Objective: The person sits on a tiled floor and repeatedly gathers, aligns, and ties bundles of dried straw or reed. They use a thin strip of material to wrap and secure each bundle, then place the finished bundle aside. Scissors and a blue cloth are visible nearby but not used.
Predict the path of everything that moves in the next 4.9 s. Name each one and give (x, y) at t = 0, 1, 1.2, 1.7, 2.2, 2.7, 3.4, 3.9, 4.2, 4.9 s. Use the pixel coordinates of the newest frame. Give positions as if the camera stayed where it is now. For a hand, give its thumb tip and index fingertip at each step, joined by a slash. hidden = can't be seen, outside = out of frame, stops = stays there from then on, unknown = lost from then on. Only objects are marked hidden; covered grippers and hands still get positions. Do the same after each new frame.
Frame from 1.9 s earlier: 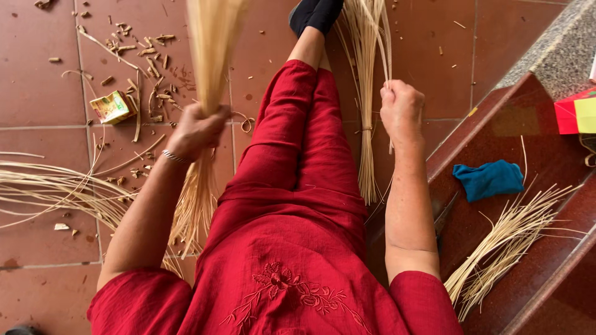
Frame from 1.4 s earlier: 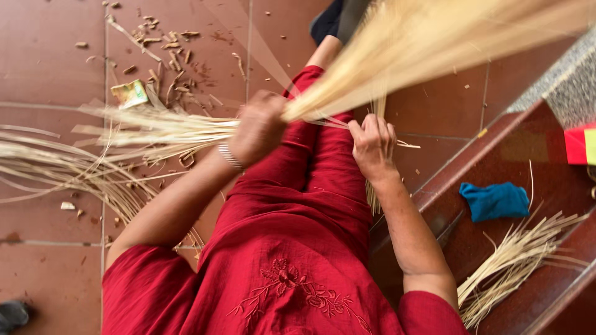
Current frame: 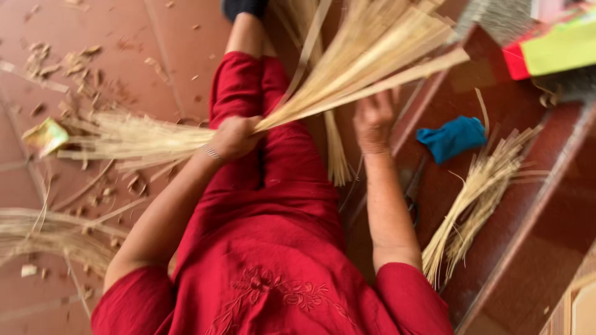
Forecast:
large bundle of straw strips: (261, 125) (265, 109) (274, 105) (287, 106) (257, 140) (247, 114) (242, 132) (255, 139) (271, 140) (249, 126)
curly brown tying strip: (191, 121) (191, 121) (191, 121) (191, 121) (191, 121) (191, 121) (191, 121) (191, 121) (191, 121) (196, 108)
left hand: (265, 129)/(262, 128) (276, 117)/(265, 114) (285, 125)/(272, 114) (291, 130)/(294, 98) (248, 155)/(242, 152) (167, 131)/(165, 148) (180, 134)/(176, 134) (179, 140)/(174, 147) (108, 150)/(93, 145) (170, 112)/(168, 109)
right hand: (365, 96)/(362, 83) (368, 92)/(385, 75) (312, 114)/(302, 97) (328, 59)/(317, 84) (287, 69)/(288, 104) (268, 47)/(271, 91) (260, 80)/(268, 118) (273, 92)/(278, 129) (294, 90)/(296, 129) (261, 78)/(266, 116)

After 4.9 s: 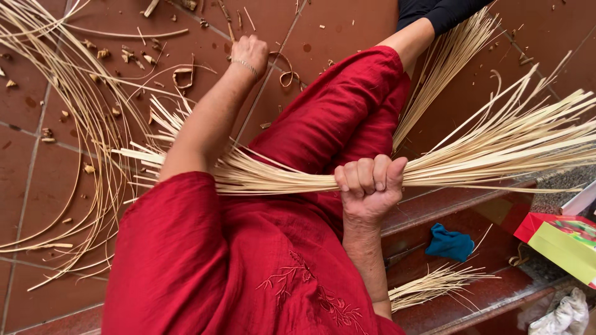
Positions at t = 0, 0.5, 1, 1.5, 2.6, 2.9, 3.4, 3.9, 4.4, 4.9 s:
large bundle of straw strips: (359, 179) (360, 166) (365, 191) (360, 192) (342, 169) (338, 163) (332, 164) (332, 168) (338, 177) (335, 178)
curly brown tying strip: (278, 58) (307, 74) (348, 146) (332, 159) (327, 173) (326, 171) (320, 171) (320, 173) (324, 179) (322, 182)
left hand: (263, 55)/(263, 50) (308, 62)/(307, 59) (345, 174)/(345, 165) (328, 206)/(336, 186) (343, 161)/(336, 173) (341, 158)/(333, 171) (337, 160)/(329, 171) (338, 163)/(327, 175) (344, 177)/(329, 185) (340, 177)/(321, 186)
right hand: (407, 158)/(380, 185) (391, 145)/(367, 168) (386, 174)/(361, 188) (382, 186)/(354, 192) (376, 192)/(368, 180) (428, 229)/(411, 233) (519, 333)/(527, 324) (384, 220)/(394, 207) (407, 217)/(393, 224) (446, 245)/(450, 239)

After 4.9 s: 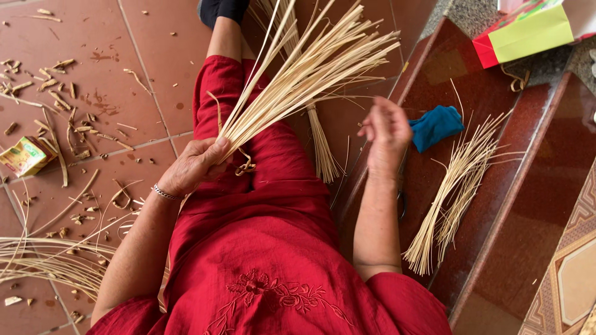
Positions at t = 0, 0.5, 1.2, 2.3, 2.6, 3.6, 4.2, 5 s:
large bundle of straw strips: (226, 144) (233, 151) (237, 150) (241, 167) (248, 171) (250, 172) (249, 174) (244, 165)
curly brown tying strip: (245, 160) (248, 165) (248, 164) (237, 144) (244, 151) (247, 155) (245, 159) (231, 147)
left hand: (223, 139)/(227, 161) (232, 149)/(236, 166) (239, 152)/(242, 166) (251, 176)/(243, 177) (257, 179)/(240, 179) (258, 177)/(243, 174) (261, 179)/(246, 168) (252, 164)/(240, 162)
right hand: (374, 109)/(376, 103) (366, 109)/(365, 115) (270, 177)/(273, 178) (449, 94)/(438, 96) (369, 111)/(380, 94) (352, 117)/(355, 115) (350, 114)/(352, 115) (302, 141)/(316, 131)

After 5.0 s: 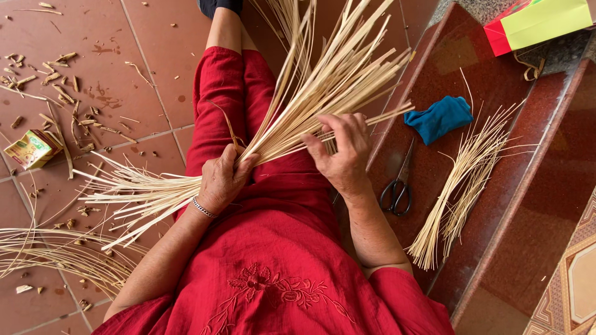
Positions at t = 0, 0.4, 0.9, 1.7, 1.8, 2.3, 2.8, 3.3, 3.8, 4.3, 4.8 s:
large bundle of straw strips: (247, 158) (246, 157) (241, 154) (246, 157) (243, 154) (244, 155) (231, 138) (203, 122) (203, 119) (205, 120) (194, 112)
curly brown tying strip: (234, 140) (232, 138) (229, 138) (230, 139) (228, 139) (229, 140) (246, 157) (222, 152) (220, 152) (222, 149) (220, 144)
single thin straw strand: hidden hidden hidden hidden hidden hidden hidden hidden (294, 91) (278, 119) (268, 138)
left hand: (255, 156)/(242, 155) (256, 158)/(243, 154) (251, 153)/(239, 151) (253, 157)/(239, 156) (251, 156)/(238, 155) (252, 156)/(237, 156) (231, 136)/(234, 145) (197, 113)/(204, 137) (197, 111)/(203, 136) (195, 100)/(213, 121) (210, 113)/(209, 114)
right hand: (306, 133)/(320, 123) (318, 120)/(316, 127) (500, 129)/(489, 128) (339, 116)/(339, 116) (342, 112)/(342, 119) (341, 113)/(339, 120) (432, 119)/(429, 134) (327, 105)/(340, 88) (314, 116)/(308, 111) (351, 125)/(347, 122) (336, 160)/(331, 157)

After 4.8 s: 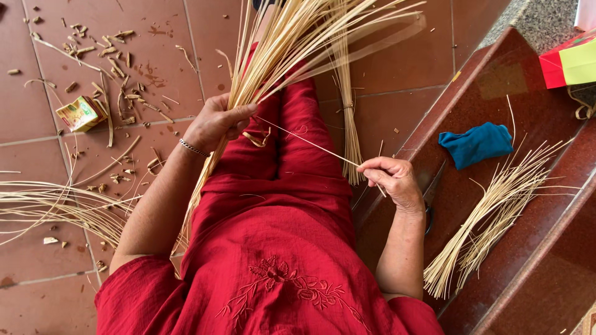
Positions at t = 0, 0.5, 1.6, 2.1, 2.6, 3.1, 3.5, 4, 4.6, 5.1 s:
large bundle of straw strips: (237, 104) (239, 100) (135, 79) (160, 68) (198, 71) (197, 71) (190, 72) (170, 72) (39, 129) outside
curly brown tying strip: (256, 139) (255, 135) (153, 66) (194, 71) hidden hidden hidden (193, 85) hidden hidden
single thin straw strand: (303, 140) (318, 155) (294, 141) (253, 134) (228, 138) (244, 140) (256, 144) (238, 150) (223, 137) (281, 76)
left hand: (252, 107)/(250, 108) (253, 102)/(256, 100) (133, 46)/(141, 57) (170, 45)/(181, 58) (210, 61)/(208, 50) (225, 73)/(208, 46) (212, 70)/(207, 65) (192, 65)/(189, 68) (26, 118)/(29, 132) (18, 163)/(14, 170)
right hand: (367, 172)/(362, 169) (413, 182)/(411, 175) (404, 161)/(411, 138) (209, 146)/(208, 120) (252, 119)/(245, 117) (281, 107)/(270, 110) (356, 101)/(373, 87) (246, 149)/(250, 149) (276, 128)/(276, 129) (334, 102)/(333, 97)

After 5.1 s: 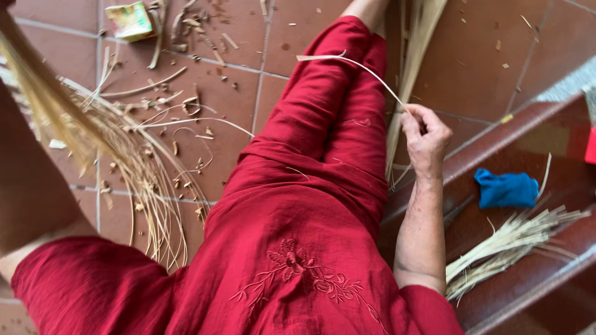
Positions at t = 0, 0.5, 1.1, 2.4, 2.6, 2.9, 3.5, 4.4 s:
large bundle of straw strips: (19, 51) (153, 45) (324, 79) (346, 139) (342, 145) (339, 147) (339, 148) (334, 150)
curly brown tying strip: hidden (208, 32) (346, 22) (357, 158) (357, 162) (356, 164) (356, 163) (328, 132)
single thin straw strand: (368, 70) (442, 128) (442, 128) hidden hidden hidden hidden hidden
left hand: (61, 65)/(55, 72) (189, 25)/(180, 21) (342, 102)/(343, 68) (343, 141)/(348, 130) (341, 146)/(345, 136) (340, 148)/(343, 139) (342, 149)/(344, 139) (339, 152)/(339, 139)
right hand: (408, 115)/(408, 109) (504, 138)/(526, 136) (313, 107)/(340, 59) (403, 148)/(415, 143) (441, 147)/(451, 145) (497, 158)/(528, 157) (477, 155)/(488, 149) (428, 163)/(441, 156)

